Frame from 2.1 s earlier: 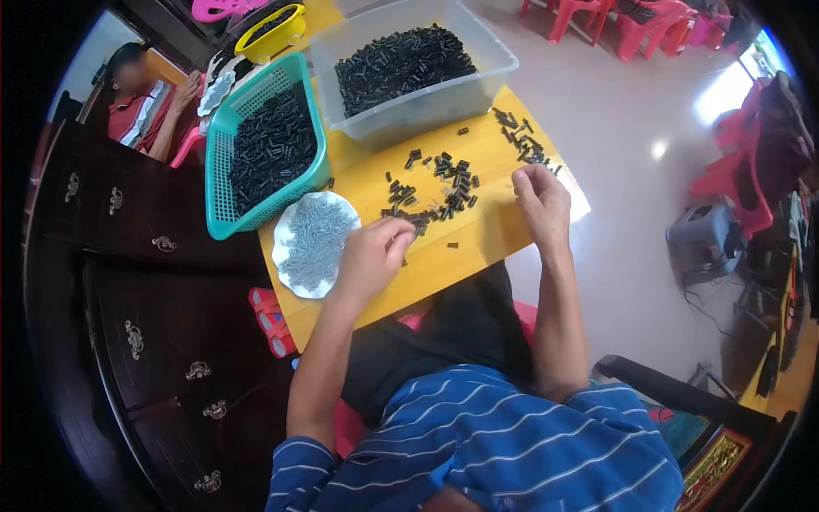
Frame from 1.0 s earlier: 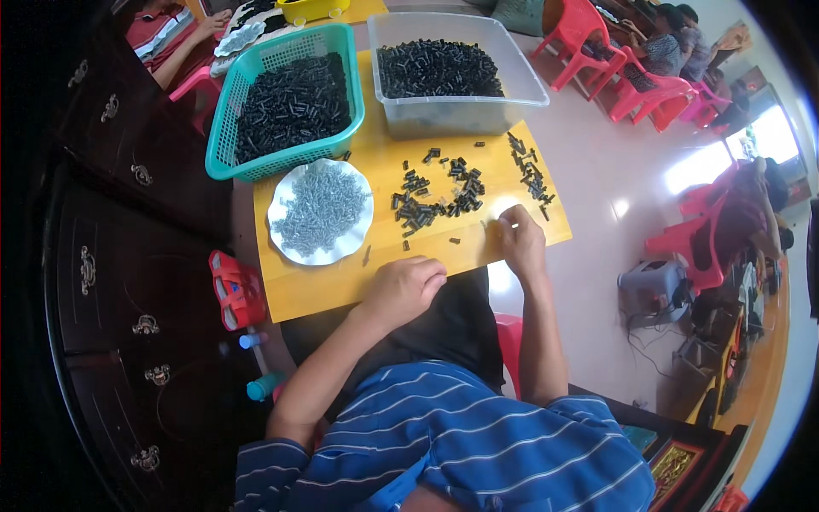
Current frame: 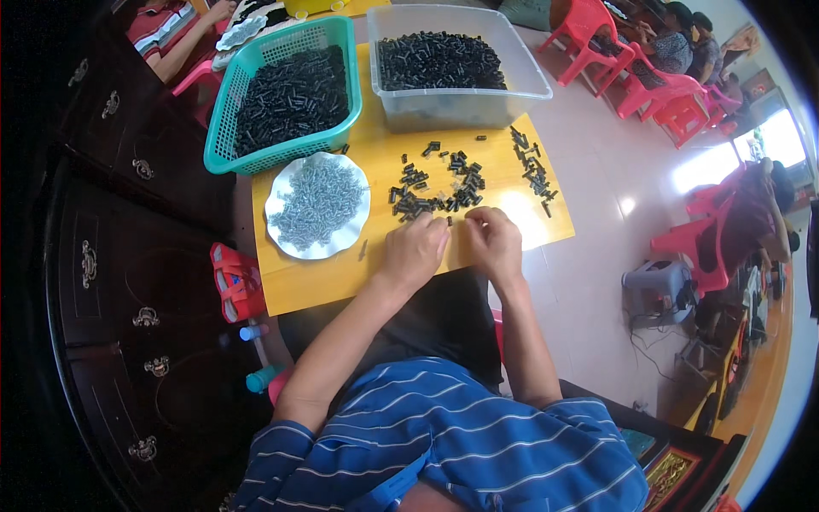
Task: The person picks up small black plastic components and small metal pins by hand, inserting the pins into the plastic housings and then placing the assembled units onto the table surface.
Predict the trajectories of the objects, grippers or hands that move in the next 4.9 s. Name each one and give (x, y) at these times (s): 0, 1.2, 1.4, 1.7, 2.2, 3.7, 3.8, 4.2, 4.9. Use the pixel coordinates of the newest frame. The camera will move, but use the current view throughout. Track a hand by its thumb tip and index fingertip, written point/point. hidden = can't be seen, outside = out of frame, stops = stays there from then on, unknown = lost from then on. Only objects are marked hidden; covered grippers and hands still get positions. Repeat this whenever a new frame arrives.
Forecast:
small black plastic housing: hidden hidden (478, 198) (490, 207) (480, 244) (479, 255) stops
left hand: (445, 230)/(439, 228) (435, 269)/(434, 267) (431, 283)/(430, 279) (428, 282)/(428, 279) (433, 274)/(436, 270) (443, 218)/(441, 206) (441, 216)/(439, 205) (447, 217)/(442, 215) (453, 216)/(448, 214)
right hand: (472, 217)/(472, 215) (482, 200)/(488, 192) (476, 200)/(486, 193) (485, 202)/(493, 196) (485, 247)/(482, 232) (485, 259)/(482, 248) stops

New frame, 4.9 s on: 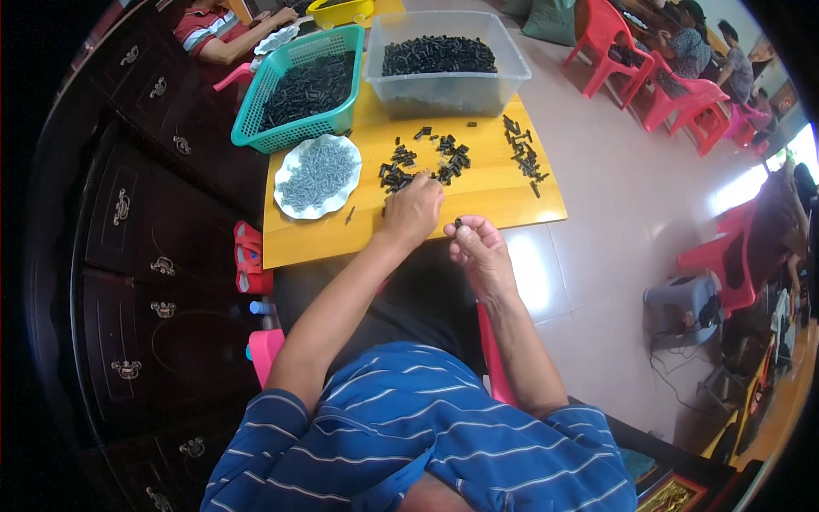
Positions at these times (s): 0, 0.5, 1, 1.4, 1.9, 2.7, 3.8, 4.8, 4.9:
small black plastic housing: (458, 223) (450, 226) (460, 222) (458, 223) (456, 227) (373, 213) (378, 214) stops
thin metal pin: hidden hidden hidden hidden (419, 195) (360, 212) hidden hidden hidden
left hand: (440, 192)/(435, 190) (431, 216)/(427, 213) (415, 191)/(409, 190) (427, 190)/(419, 189) (413, 194)/(412, 190) (351, 212)/(354, 203) (367, 208)/(371, 199) (384, 215)/(385, 192) (383, 213)/(384, 193)
right hand: (461, 226)/(461, 218) (454, 228)/(454, 216) (462, 224)/(462, 216) (462, 225)/(462, 216) (460, 228)/(460, 219) (378, 211)/(376, 208) (382, 216)/(384, 211) (397, 203)/(383, 205) (396, 204)/(382, 206)

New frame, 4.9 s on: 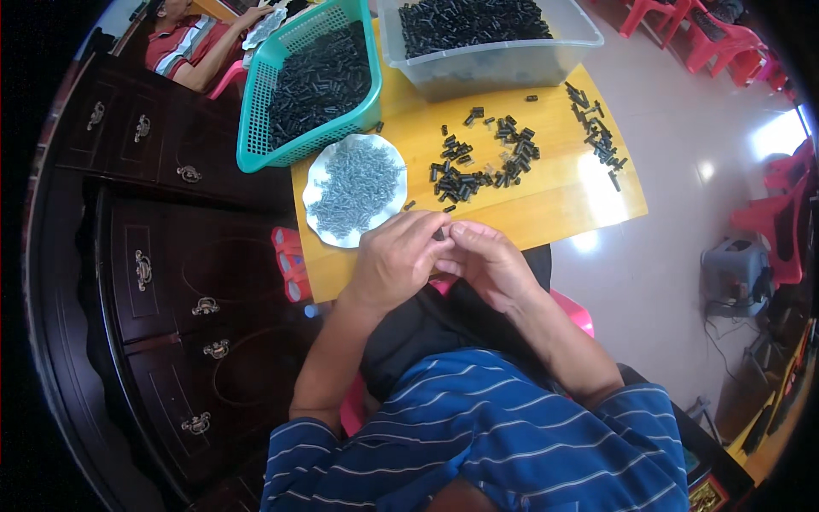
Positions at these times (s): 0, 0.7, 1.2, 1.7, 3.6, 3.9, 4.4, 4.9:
small black plastic housing: hidden hidden hidden hidden (516, 188) (508, 192) (474, 209) (466, 218)
left hand: (446, 239)/(444, 216) (310, 119)/(302, 96) (422, 210)/(424, 195) (424, 184)/(432, 170) (472, 202)/(464, 198) (469, 200)/(465, 194) (455, 205)/(451, 200) (453, 214)/(453, 204)
right hand: (459, 224)/(442, 227) (452, 230)/(440, 231) (420, 279)/(413, 284) (414, 297)/(411, 300) (527, 187)/(522, 182) (519, 189)/(514, 184) (487, 202)/(478, 199) (475, 212)/(466, 208)

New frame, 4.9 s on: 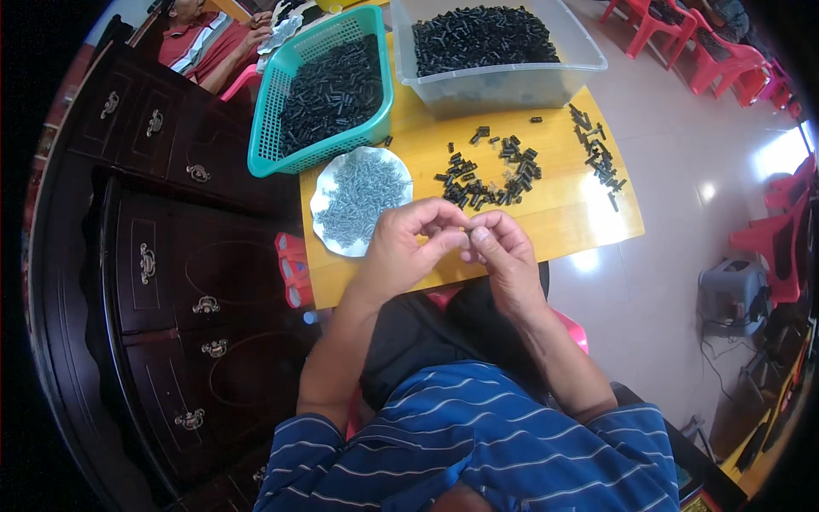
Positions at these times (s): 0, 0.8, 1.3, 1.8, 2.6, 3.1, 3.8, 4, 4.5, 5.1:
small black plastic housing: (468, 232) (482, 219) (469, 228) (459, 235) (450, 246) (448, 242) (457, 242) (458, 242) (458, 246) hidden
thin metal pin: hidden hidden (438, 215) (446, 233) hidden hidden hidden hidden hidden hidden
left hand: (456, 228)/(456, 218) (413, 215)/(413, 209) (432, 218)/(430, 209) (442, 233)/(440, 220) (442, 252)/(448, 235) (449, 246)/(456, 211) (454, 247)/(460, 217) (458, 249)/(460, 223) (457, 253)/(460, 229) (431, 231)/(429, 216)
right hand: (477, 226)/(469, 222) (494, 216)/(486, 210) (478, 225)/(474, 218) (471, 232)/(467, 224) (460, 245)/(456, 240) (459, 244)/(451, 234) (471, 235)/(458, 234) (475, 232)/(458, 237) (474, 236)/(451, 241) (454, 248)/(438, 253)

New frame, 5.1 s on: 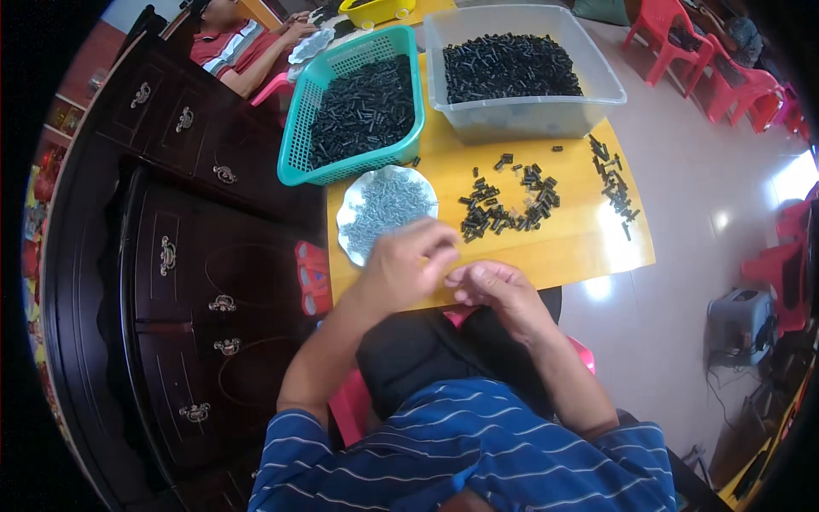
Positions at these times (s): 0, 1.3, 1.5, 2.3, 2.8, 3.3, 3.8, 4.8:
small black plastic housing: hidden hidden hidden (494, 245) hidden hidden hidden (471, 228)
left hand: (452, 252)/(451, 237) (483, 227)/(481, 220) (484, 228)/(483, 220) (488, 241)/(491, 229) (492, 163)/(489, 160) (497, 163)/(494, 160) (486, 164)/(494, 156) (493, 282)/(494, 273)
right hand: (473, 269)/(457, 273) (454, 285)/(442, 282) (456, 283)/(443, 281) (504, 241)/(498, 244) (477, 251)/(471, 247) (469, 248)/(469, 246) (467, 247)/(465, 248) (491, 227)/(472, 227)

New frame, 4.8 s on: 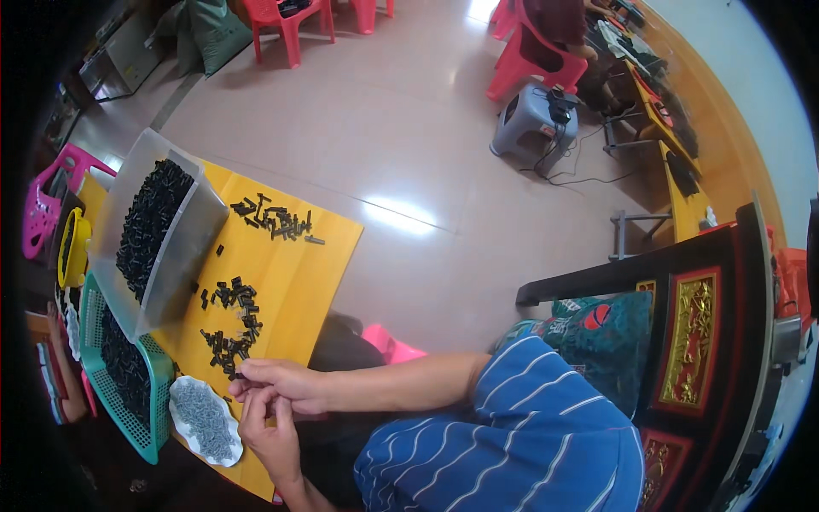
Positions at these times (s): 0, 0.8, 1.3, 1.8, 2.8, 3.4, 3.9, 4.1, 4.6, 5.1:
small black plastic housing: (235, 376) (237, 401) (239, 417) (246, 422) (260, 432) (255, 423) (251, 420) (251, 420) (250, 409) (250, 409)
left hand: (282, 393)/(274, 388) (231, 407)/(229, 404) (232, 416)/(231, 416) (249, 436)/(238, 436) (214, 363)/(209, 353) (201, 318)/(196, 314) (197, 325)/(198, 325) (192, 330)/(193, 327) (223, 404)/(222, 402) (237, 415)/(235, 414)
right hand: (243, 360)/(236, 374) (235, 383)/(240, 392) (239, 405)/(242, 407) (245, 425)/(247, 428) (254, 418)/(256, 423) (251, 409)/(252, 412) (249, 410)/(251, 411) (249, 406)/(251, 409) stops

